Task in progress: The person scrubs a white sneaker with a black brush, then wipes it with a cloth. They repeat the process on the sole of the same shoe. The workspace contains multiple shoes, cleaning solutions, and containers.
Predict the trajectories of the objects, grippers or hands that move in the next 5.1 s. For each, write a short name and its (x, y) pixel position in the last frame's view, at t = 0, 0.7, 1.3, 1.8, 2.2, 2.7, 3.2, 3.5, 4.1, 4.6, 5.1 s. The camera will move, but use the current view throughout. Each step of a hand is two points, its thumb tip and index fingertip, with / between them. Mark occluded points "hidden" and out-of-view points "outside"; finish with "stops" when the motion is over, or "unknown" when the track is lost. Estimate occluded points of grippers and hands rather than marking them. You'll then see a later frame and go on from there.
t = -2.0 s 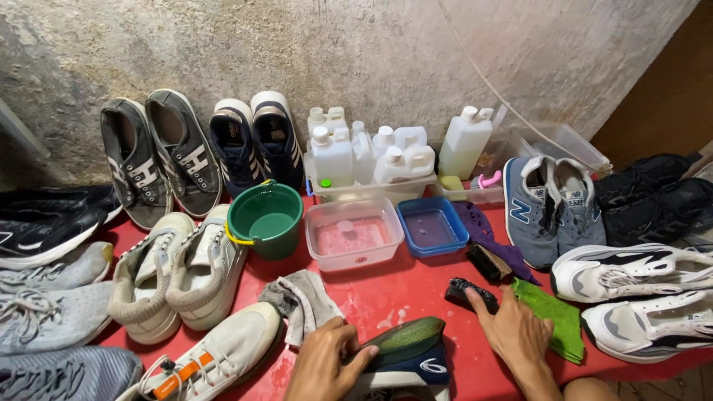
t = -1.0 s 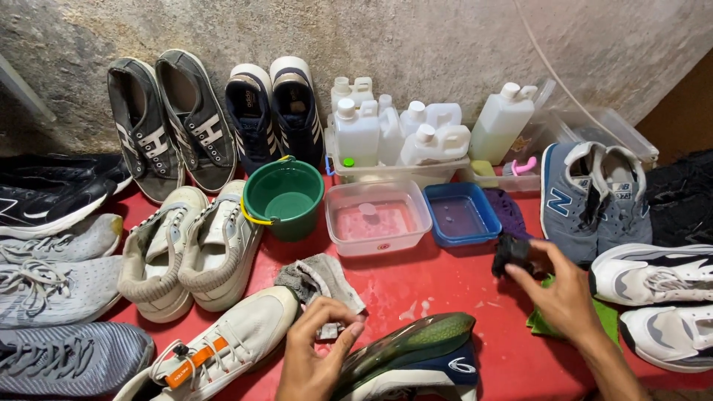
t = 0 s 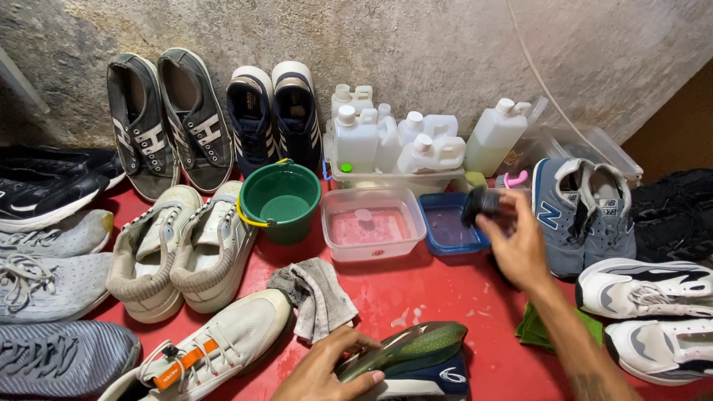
black scrubbing brush: (483, 207) (411, 321) (432, 324) (456, 324) (440, 334) (433, 356) (422, 366) (430, 355) (463, 337) (443, 335) (450, 320)
white and navy sneaker with green sole: (403, 362) (391, 367) (395, 364) (404, 361) (394, 367) (391, 372) (392, 368) (393, 366) (411, 361) (403, 366) (408, 366)
left hand: (381, 374)/(377, 352) (375, 345)/(380, 347) (378, 349)/(370, 364) (402, 369)/(378, 354) (394, 391)/(374, 357) (393, 396)/(379, 364) (392, 393)/(378, 371) (395, 396)/(384, 359) outside/(387, 356) stops
right hand: (479, 223)/(492, 195) (418, 333)/(414, 322) (408, 340)/(430, 313) (435, 321)/(442, 296) (418, 342)/(424, 307) (405, 369)/(407, 336) (393, 385)/(399, 349) (403, 374)/(408, 338) (441, 356)/(448, 322) (420, 354)/(420, 329) (429, 325)/(432, 306)

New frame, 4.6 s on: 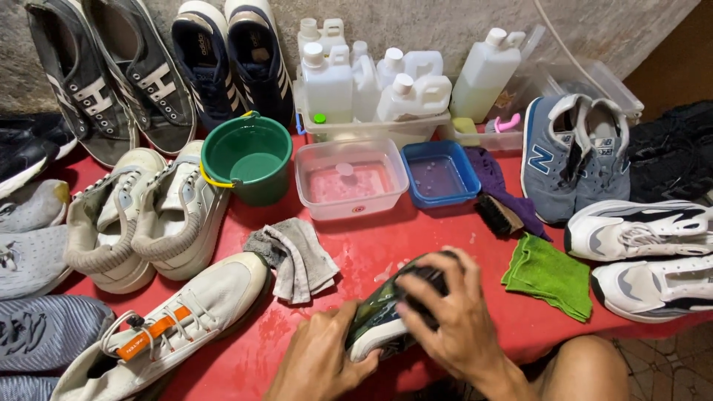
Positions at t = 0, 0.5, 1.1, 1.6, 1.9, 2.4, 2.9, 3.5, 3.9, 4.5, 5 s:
black scrubbing brush: (423, 285) (432, 270) (413, 288) (424, 277) (439, 273) (442, 278) (437, 286) (430, 285) (442, 258) (424, 271) (445, 249)
left hand: (375, 355)/(365, 312) (378, 357)/(368, 314) (375, 352)/(366, 313) (373, 345)/(366, 295) (371, 349)/(370, 300) (372, 349)/(371, 297) (370, 349)/(368, 294) (369, 349)/(365, 300) (375, 349)/(371, 309) stops
right hand: (400, 306)/(399, 281) (410, 276)/(414, 257) (390, 306)/(391, 280) (398, 292)/(403, 263) (414, 280)/(419, 257) (428, 284)/(428, 264) (412, 307)/(412, 281) (406, 305)/(406, 278) (411, 269)/(413, 251) (402, 290)/(401, 268) (413, 269)/(418, 245)

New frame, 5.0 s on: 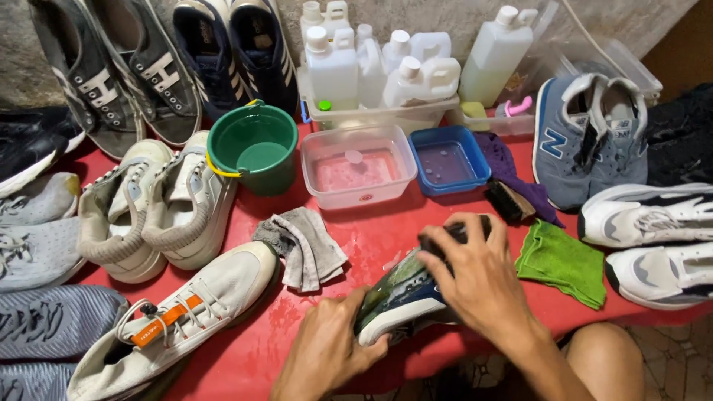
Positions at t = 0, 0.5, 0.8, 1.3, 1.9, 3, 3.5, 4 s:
black scrubbing brush: (452, 237) (444, 249) (448, 242) (444, 228) (430, 235) (447, 249) (457, 243) (456, 225)
white and navy sneaker with green sole: (401, 301) (401, 301) (402, 301) (398, 268) (392, 266) (403, 258) (408, 257) (410, 255)
left hand: (383, 338)/(373, 296) (388, 341)/(376, 300) (388, 342)/(376, 294) (377, 293)/(368, 267) (388, 285)/(365, 253) (391, 288)/(373, 240) (388, 290)/(375, 241) (385, 290)/(375, 242)
right hand: (420, 257)/(425, 233) (413, 266)/(416, 245) (419, 255)/(423, 235) (413, 240)/(417, 221) (406, 245)/(409, 226) (429, 254)/(430, 233) (444, 243)/(446, 226) (446, 229)/(449, 210)

